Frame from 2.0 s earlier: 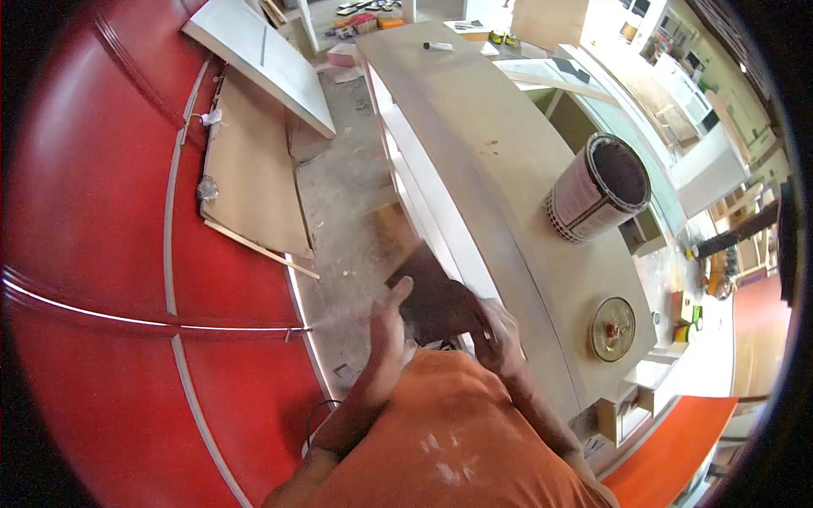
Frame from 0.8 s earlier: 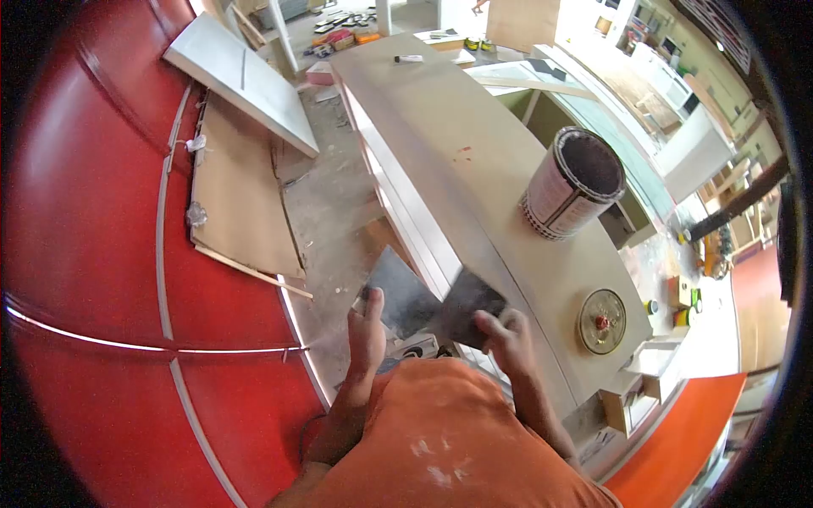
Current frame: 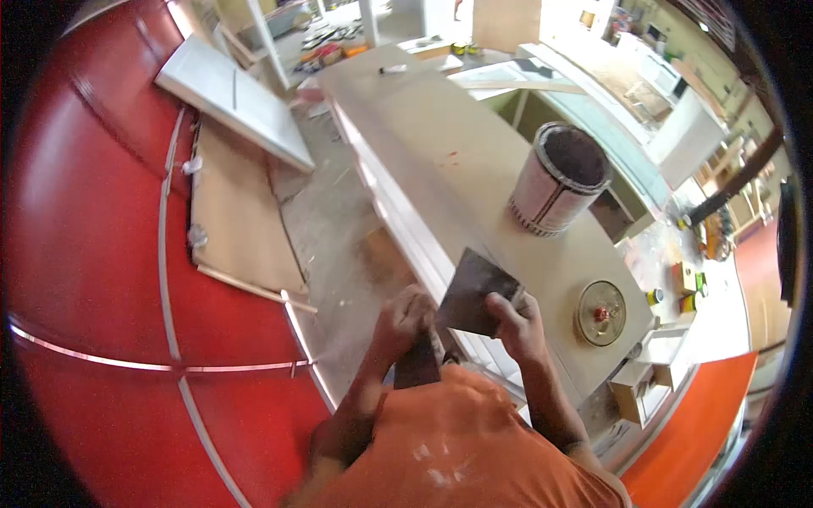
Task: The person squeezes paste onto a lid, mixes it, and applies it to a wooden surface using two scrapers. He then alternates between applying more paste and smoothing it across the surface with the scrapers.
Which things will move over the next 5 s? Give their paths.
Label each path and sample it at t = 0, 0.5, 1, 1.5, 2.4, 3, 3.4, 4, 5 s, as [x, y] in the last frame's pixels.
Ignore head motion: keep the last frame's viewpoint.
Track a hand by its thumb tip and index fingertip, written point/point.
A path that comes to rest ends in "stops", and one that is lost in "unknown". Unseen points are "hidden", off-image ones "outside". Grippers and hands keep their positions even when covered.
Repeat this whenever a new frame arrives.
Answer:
dark metal scraper blade: [418, 361] [357, 377] [361, 392] [370, 358] [463, 295] [582, 284] [570, 339] [554, 398] [514, 373]
dark metal scraper blade: [478, 293] [562, 154] [582, 150] [604, 145] [600, 128] [620, 312] [615, 335] [568, 347] [532, 447]
left hand: [424, 297]/[427, 305] [345, 362]/[357, 357] [348, 382]/[358, 374] [356, 362]/[364, 355] [444, 285]/[454, 274] [575, 267]/[593, 267] [566, 309]/[578, 308] [554, 369]/[561, 367] [507, 350]/[520, 353]
right hand: [498, 297]/[491, 292] [578, 161]/[576, 155] [563, 177]/[564, 172] [612, 154]/[613, 147] [616, 136]/[609, 129] [611, 346]/[615, 329] [612, 370]/[610, 348] [559, 387]/[570, 369] [553, 427]/[542, 406]

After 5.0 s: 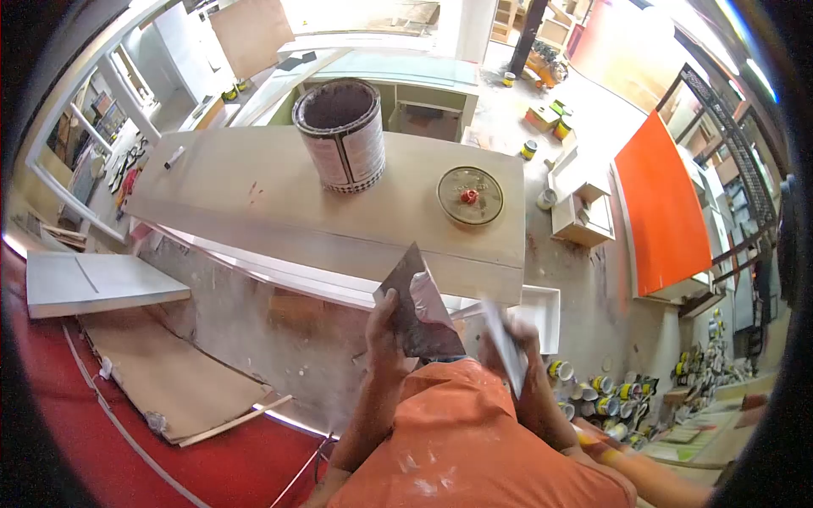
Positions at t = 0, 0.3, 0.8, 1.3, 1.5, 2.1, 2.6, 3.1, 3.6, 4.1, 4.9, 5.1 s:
dark metal scraper blade: [418, 307] [431, 326] [369, 336] [380, 336] [383, 335] [397, 331] [405, 334] [438, 308] [417, 318] [392, 296] [361, 324] [379, 354]
dark metal scraper blade: [504, 345] [475, 254] [493, 202] [485, 208] [491, 206] [489, 206] [485, 207] [465, 274] [498, 253] [446, 301] [399, 353] [393, 279]
left hand: [392, 295]/[408, 288] [398, 313]/[410, 300] [343, 328]/[354, 322] [354, 330]/[363, 324] [360, 329]/[368, 323] [374, 325]/[380, 317] [381, 326]/[386, 320] [415, 291]/[441, 278] [388, 305]/[414, 294] [379, 309]/[383, 295] [342, 324]/[361, 308] [345, 349]/[358, 320]
right hand: [502, 315]/[477, 309] [496, 249]/[488, 252] [513, 211]/[496, 197] [504, 220]/[492, 207] [509, 217]/[493, 205] [508, 220]/[495, 208] [504, 217]/[487, 208] [497, 297]/[467, 288] [527, 278]/[494, 275] [463, 292]/[459, 281] [401, 379]/[401, 364] [410, 311]/[399, 294]

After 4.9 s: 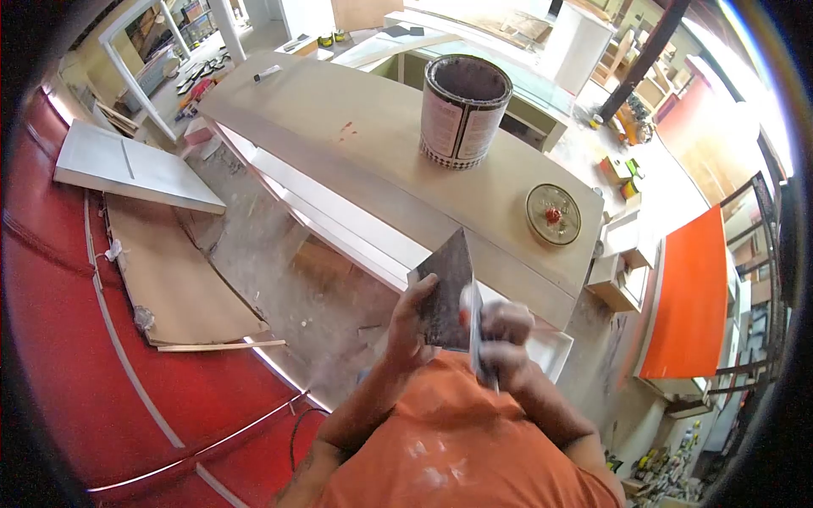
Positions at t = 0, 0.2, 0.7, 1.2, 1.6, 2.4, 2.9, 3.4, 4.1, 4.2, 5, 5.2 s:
dark metal scraper blade: [443, 292] [458, 328] [435, 299] [429, 299] [429, 296] [436, 335] [435, 319] [434, 322] [433, 313] [435, 309] [470, 292] [484, 341]
dark metal scraper blade: [476, 333] [479, 260] [495, 256] [511, 254] [476, 293] [496, 329] [483, 322] [495, 312] [489, 323] [481, 329] [513, 313] [547, 282]
left hand: [425, 285]/[448, 276] [430, 311]/[445, 286] [412, 288]/[421, 268] [399, 291]/[402, 276] [427, 316]/[429, 305] [414, 326]/[426, 305] [425, 329]/[440, 320] [420, 318]/[434, 309] [418, 310]/[436, 295] [423, 306]/[441, 287] [459, 303]/[461, 297] [471, 331]/[476, 320]
right hand: [464, 360]/[479, 344] [482, 298]/[482, 277] [494, 270]/[499, 251] [510, 269]/[508, 257] [498, 288]/[487, 281] [512, 356]/[490, 349] [507, 348]/[487, 342] [506, 341]/[482, 331] [509, 359]/[484, 346] [491, 358]/[481, 343] [535, 311]/[527, 297] [570, 288]/[561, 275]

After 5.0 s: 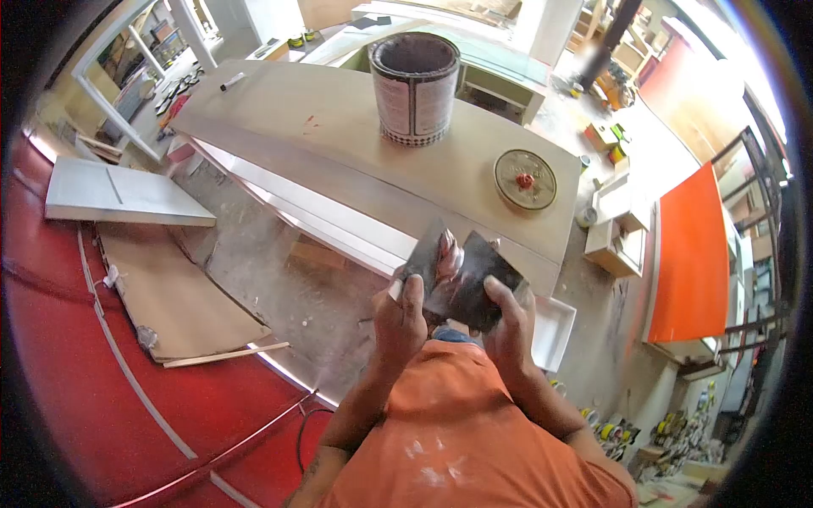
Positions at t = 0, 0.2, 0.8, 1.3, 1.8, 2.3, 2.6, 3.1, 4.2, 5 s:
dark metal scraper blade: [427, 264] [447, 315] [448, 301] [433, 290] [458, 293] [477, 285] [499, 270] [520, 245] [526, 216] [542, 198]
dark metal scraper blade: [475, 282] [510, 246] [513, 243] [494, 255] [502, 276] [526, 280] [554, 259] [570, 232] [562, 229] [579, 202]
left hand: [414, 276]/[419, 271] [431, 305]/[437, 294] [420, 293]/[424, 273] [411, 287]/[415, 273] [437, 277]/[460, 270] [458, 264]/[475, 253] [488, 256]/[496, 255] [508, 238]/[519, 244] [515, 198]/[528, 199] [538, 206]/[541, 191]
right hand: [497, 278]/[490, 265] [535, 250]/[525, 237] [532, 267]/[521, 244] [514, 266]/[506, 250] [506, 305]/[501, 284] [542, 314]/[521, 303] [566, 295]/[544, 281] [588, 265]/[572, 251] [564, 263]/[570, 242] [596, 203]/[588, 200]

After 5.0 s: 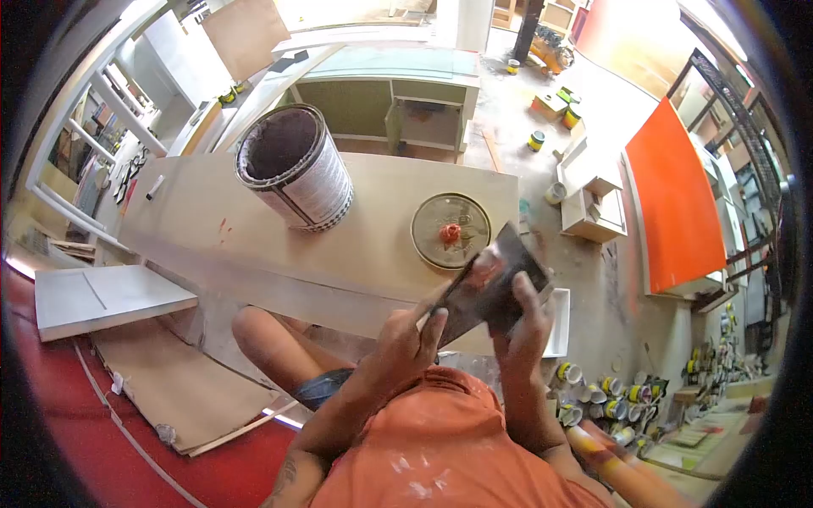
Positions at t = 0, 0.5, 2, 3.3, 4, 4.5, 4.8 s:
dark metal scraper blade: [447, 295] [426, 325] [406, 327] [428, 320] [416, 328] [405, 330] [395, 328]
dark metal scraper blade: [500, 279] [480, 282] [456, 309] [459, 379] [477, 318] [451, 311] [437, 310]
left hand: [441, 311]/[446, 283] [404, 321]/[425, 302] [393, 322]/[411, 322] [402, 310]/[431, 307] [397, 322]/[407, 317] [383, 321]/[397, 318] [379, 326]/[395, 324]
right hand: [522, 280]/[514, 269] [481, 309]/[473, 287] [484, 348]/[459, 335] [466, 409]/[470, 400] [497, 358]/[472, 348] [478, 355]/[455, 343] [466, 355]/[442, 340]

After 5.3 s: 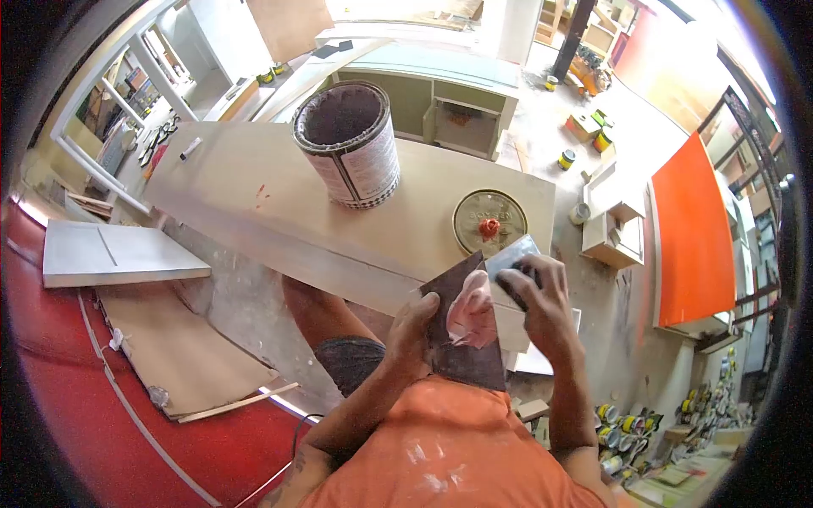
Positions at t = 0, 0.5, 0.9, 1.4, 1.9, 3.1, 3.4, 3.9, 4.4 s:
dark metal scraper blade: [464, 321] [470, 286] [463, 310] [485, 340] [484, 334] [349, 335] [354, 346] [369, 337] [383, 330]
dark metal scraper blade: [513, 268] [505, 309] [538, 335] [517, 294] [500, 263] [448, 305] [449, 300] [502, 315] [546, 325]
left hand: [433, 297]/[462, 286] [454, 298]/[466, 280] [433, 293]/[459, 288] [458, 321]/[477, 315] [456, 324]/[469, 307] [318, 337]/[333, 328] [328, 345]/[344, 340] [343, 333]/[357, 335] [359, 325]/[367, 321]
right hand: [524, 295]/[510, 273] [532, 303]/[519, 291] [529, 337]/[544, 303] [488, 346]/[488, 330] [512, 284]/[497, 283] [465, 321]/[442, 308] [468, 312]/[441, 302] [527, 329]/[496, 321] [565, 343]/[540, 328]

